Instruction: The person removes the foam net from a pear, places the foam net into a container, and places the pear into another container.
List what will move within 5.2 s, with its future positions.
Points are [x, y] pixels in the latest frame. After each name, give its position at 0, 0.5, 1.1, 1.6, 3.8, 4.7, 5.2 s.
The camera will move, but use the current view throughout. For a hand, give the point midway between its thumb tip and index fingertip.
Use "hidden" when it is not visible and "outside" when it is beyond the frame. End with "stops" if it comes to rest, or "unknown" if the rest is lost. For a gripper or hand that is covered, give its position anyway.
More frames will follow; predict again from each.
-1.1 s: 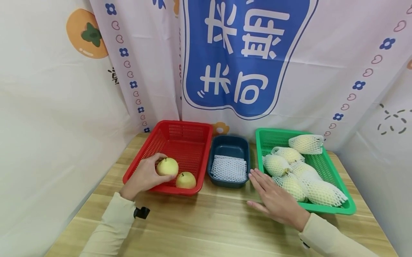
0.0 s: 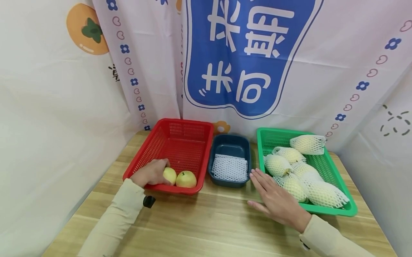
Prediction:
yellow pear: [324, 194] [324, 194] [324, 194] [324, 194] hidden [286, 165] [245, 190]
white foam net: [328, 195] [328, 195] [328, 195] [328, 195] hidden [277, 163] [237, 190]
left hand: [166, 177] [175, 162] [203, 181] stops

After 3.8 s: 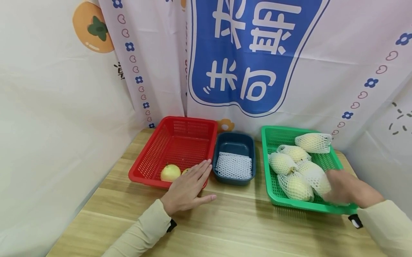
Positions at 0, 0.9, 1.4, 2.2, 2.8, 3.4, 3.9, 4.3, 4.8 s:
yellow pear: hidden [291, 163] [249, 188] [237, 211] [240, 211] [243, 211] stops
white foam net: hidden [281, 162] [242, 188] [229, 210] [234, 210] [238, 210] [242, 209] [244, 209] [245, 211]
left hand: [208, 180] [208, 181] [209, 181] [208, 181] [209, 201] [218, 209] [228, 205] [234, 208] [238, 209]

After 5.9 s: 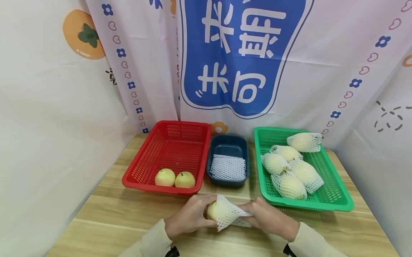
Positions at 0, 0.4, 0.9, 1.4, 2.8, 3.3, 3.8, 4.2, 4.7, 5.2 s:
white foam net: [230, 213] [236, 214] [248, 204] [246, 200] [231, 149] [224, 148] [227, 161] [224, 166] [229, 165] [229, 165]
right hand: [228, 215] [235, 216] [247, 206] [245, 200] [229, 149] [225, 148] [221, 162] [221, 174] [228, 163] [244, 179]

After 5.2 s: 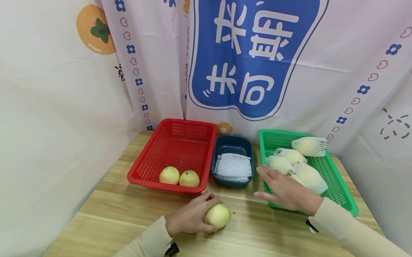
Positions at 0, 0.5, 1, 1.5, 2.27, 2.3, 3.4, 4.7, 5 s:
yellow pear: [217, 216] [214, 215] [210, 211] [178, 159] [161, 158] [161, 159] [162, 165] stops
left hand: [215, 216] [212, 214] [209, 211] [177, 160] [159, 157] [159, 157] [159, 160] [207, 183] [207, 183]

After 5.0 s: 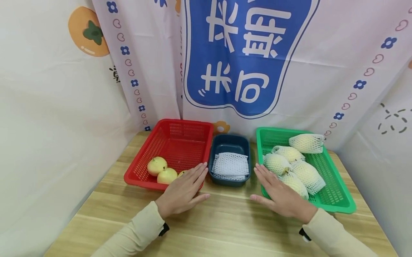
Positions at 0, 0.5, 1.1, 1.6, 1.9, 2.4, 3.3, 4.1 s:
yellow pear: [294, 186] [294, 186] [292, 185] [290, 182] [291, 182] [303, 172] [265, 175] [233, 209]
white foam net: [292, 186] [292, 186] [287, 185] [285, 182] [286, 182] [298, 172] [258, 175] [227, 209]
right hand: [248, 181] [275, 172] [286, 191] [282, 192] [287, 190] [298, 179] [257, 176] [228, 209]

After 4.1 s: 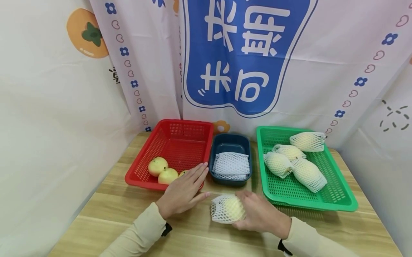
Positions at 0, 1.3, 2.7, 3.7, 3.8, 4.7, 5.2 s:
yellow pear: [234, 208] [238, 211] [237, 211] [231, 213] [229, 212] [213, 210] [213, 211]
white foam net: [228, 209] [231, 211] [236, 212] [235, 213] [236, 213] [242, 209] [246, 180]
right hand: [229, 208] [231, 210] [227, 212] [229, 217] [231, 218] [247, 213] [255, 183]

